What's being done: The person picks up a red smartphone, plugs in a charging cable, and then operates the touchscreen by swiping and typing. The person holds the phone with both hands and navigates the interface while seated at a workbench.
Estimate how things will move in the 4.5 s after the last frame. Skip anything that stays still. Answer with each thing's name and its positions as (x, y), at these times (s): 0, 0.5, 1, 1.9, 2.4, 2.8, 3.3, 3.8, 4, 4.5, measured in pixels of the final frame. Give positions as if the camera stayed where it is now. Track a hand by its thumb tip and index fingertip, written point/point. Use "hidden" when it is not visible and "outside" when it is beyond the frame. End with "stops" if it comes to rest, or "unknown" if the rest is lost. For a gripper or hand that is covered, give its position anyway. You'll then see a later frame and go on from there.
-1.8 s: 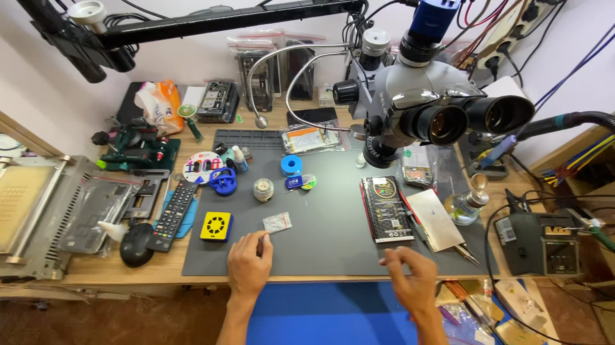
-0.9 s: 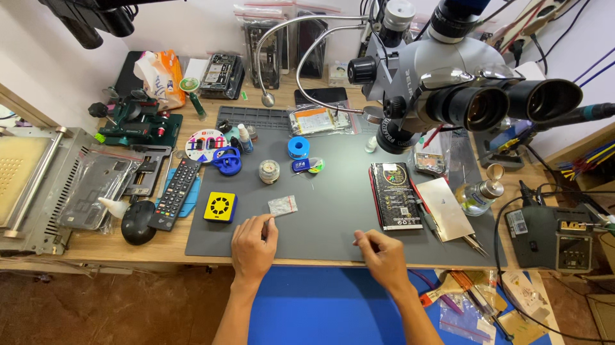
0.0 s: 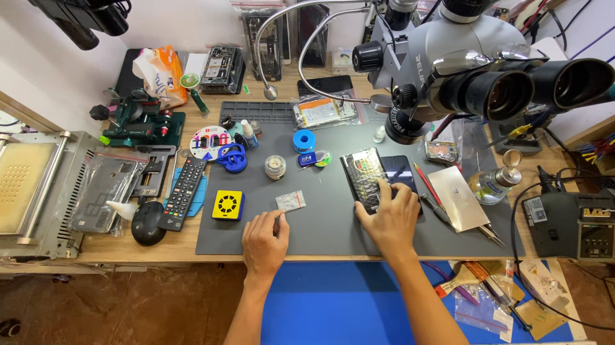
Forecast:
black and gold flat package: (367, 178) (351, 168) stops
right hand: (360, 206)/(381, 182) (399, 191)/(401, 186) (393, 192)/(392, 191) (392, 193)/(391, 193) (392, 195)/(391, 194) (408, 206)/(408, 203) (404, 210)/(406, 204) (395, 211)/(404, 200) (395, 210)/(407, 197) (395, 209)/(408, 196)

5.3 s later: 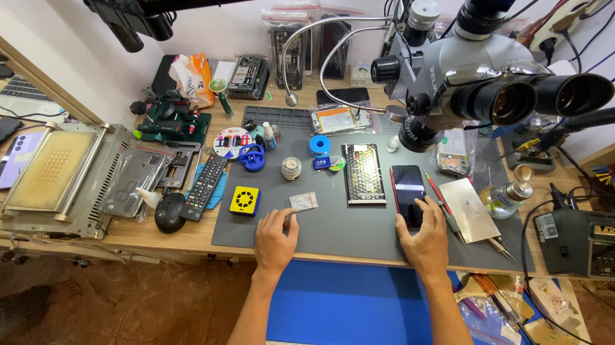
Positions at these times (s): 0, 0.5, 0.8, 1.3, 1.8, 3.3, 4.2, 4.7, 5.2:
small green solder wick spool: (337, 164) (337, 164) (333, 170) (343, 188) stops
small blue bottle with white tip: (323, 163) (323, 163) (321, 163) (361, 181) (363, 188) stops
left hand: (293, 216)/(293, 213) (314, 196)/(315, 188) (305, 194)/(306, 186) (306, 196)/(307, 190) stops
right hand: (399, 217)/(418, 200) (333, 176)/(339, 166) (328, 166)/(335, 153) (371, 183)/(373, 181) (388, 189)/(392, 185) (408, 204)/(417, 194) (409, 205)/(418, 194) (452, 218)/(456, 214) (449, 225)/(458, 221)

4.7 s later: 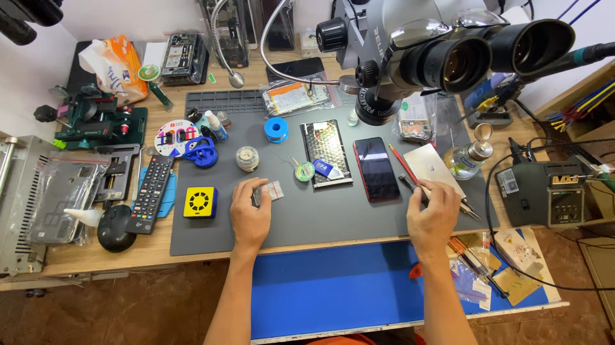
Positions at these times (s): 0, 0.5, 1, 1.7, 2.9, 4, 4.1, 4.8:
right hand: (418, 188)/(422, 183) (416, 194)/(424, 189) (405, 177)/(416, 175) (409, 182)/(416, 176) (364, 186)/(393, 167) (379, 171)/(390, 165) (377, 172)/(389, 166) (451, 195)/(471, 187)

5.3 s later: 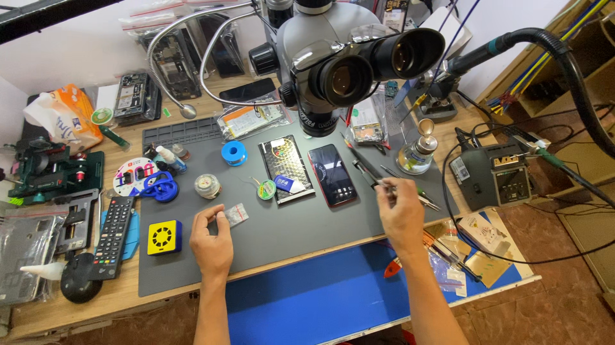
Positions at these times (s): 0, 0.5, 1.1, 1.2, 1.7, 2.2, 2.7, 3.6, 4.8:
small green solder wick spool: (266, 190) (266, 190) (266, 190) (266, 190) (266, 190) (266, 190) (267, 189) (224, 169) (213, 163)
small blue bottle with white tip: (288, 184) (288, 184) (288, 184) (288, 184) (288, 184) (288, 184) (280, 183) (223, 184) (223, 184)
left hand: (218, 214)/(221, 208) (220, 213)/(223, 208) (220, 213)/(222, 207) (219, 213)/(222, 208) (219, 213)/(222, 208) (219, 214)/(222, 208) (217, 213)/(221, 206) (225, 202)/(216, 190) (268, 226)/(270, 211)
right hand: (378, 187)/(384, 181) (406, 197)/(415, 184) (385, 181)/(391, 187) (370, 191)/(383, 178) (392, 174)/(397, 175) (332, 197)/(333, 193) (272, 192)/(285, 169) (228, 173)/(234, 166) (338, 179)/(342, 180)

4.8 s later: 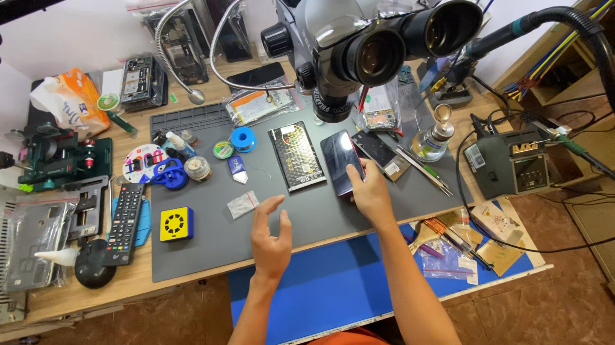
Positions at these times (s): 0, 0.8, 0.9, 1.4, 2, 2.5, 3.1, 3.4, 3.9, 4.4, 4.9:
red smartphone: (342, 163) (288, 202) (291, 203) (289, 205) (270, 207) (254, 163) (253, 147) (254, 144) stops
thin SIM ejector pin: hidden hidden hidden hidden hidden hidden (269, 100) (267, 98) (262, 99) (258, 101) (259, 109)
left hand: (281, 213)/(283, 198) (299, 199)/(277, 179) (297, 198)/(274, 178) (267, 196)/(274, 185) (261, 193)/(265, 184) (244, 145)/(241, 137) (244, 131)/(237, 120) (245, 129)/(239, 118) stops
right hand: (350, 167)/(354, 168) (310, 230)/(301, 207) (305, 230)/(301, 208) (300, 224)/(296, 214) (287, 218)/(278, 218) (275, 109)/(284, 90) (273, 104)/(273, 101) (266, 105)/(271, 97) (268, 105)/(268, 102) (262, 102)/(262, 99) (260, 105)/(261, 105)

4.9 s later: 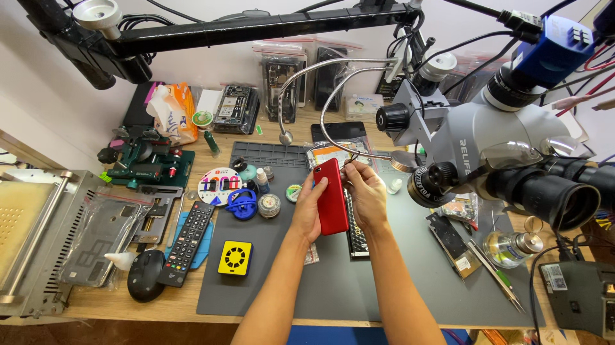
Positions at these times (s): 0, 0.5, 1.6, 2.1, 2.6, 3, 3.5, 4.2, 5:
red smartphone: (331, 196) (331, 195) (331, 192) (324, 205) (373, 262) (370, 265) (364, 257) (372, 255) (372, 256)
left hand: (327, 180)/(321, 167) (327, 178)/(321, 166) (326, 176)/(307, 156) (313, 190)/(299, 174) (344, 261)/(343, 241) (346, 258)/(344, 249) (343, 248)/(348, 241) (344, 244)/(344, 248) (340, 245)/(344, 241)
right hand: (348, 165)/(347, 164) (349, 166)/(347, 164) (344, 167)/(341, 171) (355, 194)/(344, 189) (364, 288)/(382, 250) (366, 294)/(399, 256) (363, 279)/(394, 252) (363, 279)/(398, 249) (362, 280)/(395, 247)

